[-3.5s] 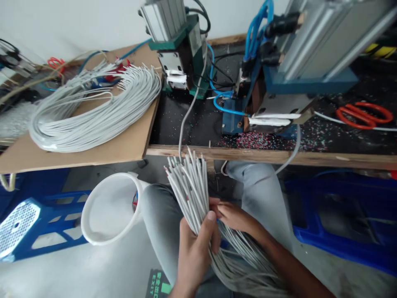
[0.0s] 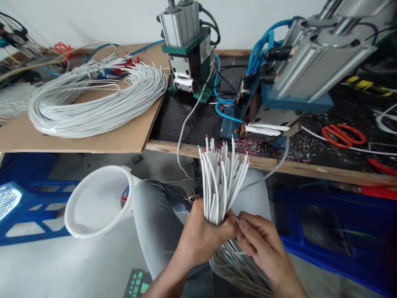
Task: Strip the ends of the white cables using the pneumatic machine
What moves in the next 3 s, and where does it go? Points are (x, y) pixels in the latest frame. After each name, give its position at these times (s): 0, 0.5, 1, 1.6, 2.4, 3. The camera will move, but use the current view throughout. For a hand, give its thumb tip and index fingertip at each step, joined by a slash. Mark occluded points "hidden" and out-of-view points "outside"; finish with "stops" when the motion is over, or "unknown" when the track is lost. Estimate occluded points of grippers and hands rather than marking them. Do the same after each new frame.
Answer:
single white cable: (241, 236) (238, 222) (239, 221) (236, 219) (239, 231) (235, 221)
left hand: (232, 220)/(230, 228) (234, 213)/(231, 218) (235, 211)/(233, 220) (233, 212)/(230, 215) (236, 223)/(233, 229) (230, 214)/(229, 220)
right hand: (238, 222)/(239, 242) (240, 216)/(232, 237) (241, 217)/(232, 235) (234, 217)/(225, 232) (236, 225)/(240, 243) (237, 213)/(233, 237)

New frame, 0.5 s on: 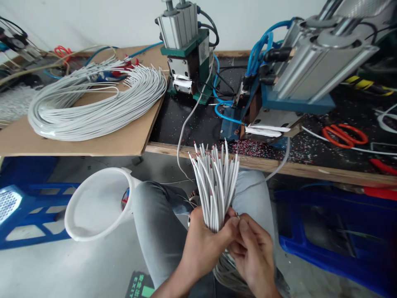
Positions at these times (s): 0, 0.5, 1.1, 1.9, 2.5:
bundle of white cables: (215, 215) (217, 213) (215, 212) (223, 215) (215, 214)
single white cable: (239, 225) (240, 225) (237, 222) (240, 234) (236, 225)
left hand: (236, 217)/(233, 221) (237, 214)/(234, 223) (234, 216)/(231, 218) (237, 227)/(235, 232) (231, 217)/(230, 223)
right hand: (242, 220)/(234, 241) (242, 220)/(233, 239) (235, 220)/(227, 236) (238, 228)/(242, 247) (238, 216)/(235, 241)

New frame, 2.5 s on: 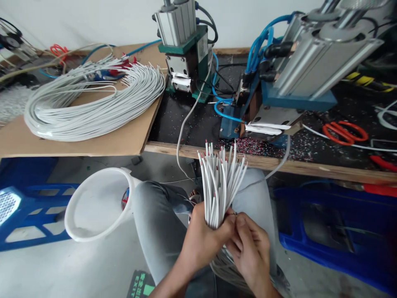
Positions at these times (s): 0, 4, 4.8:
bundle of white cables: (216, 214) hidden (195, 217)
single white cable: (237, 223) (250, 238) (264, 225)
right hand: (239, 215)/(236, 240) (245, 224)/(248, 214) (272, 190)/(262, 201)

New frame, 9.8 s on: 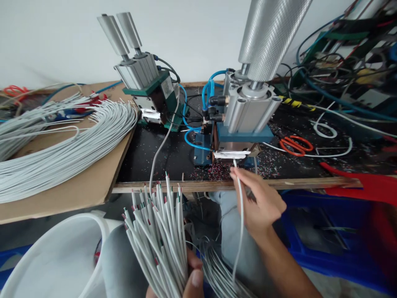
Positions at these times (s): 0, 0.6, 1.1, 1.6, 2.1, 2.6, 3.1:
bundle of white cables: hidden hidden outside outside (184, 291) (184, 285) outside
single white cable: (241, 219) (233, 250) (226, 275) (237, 286) outside outside outside

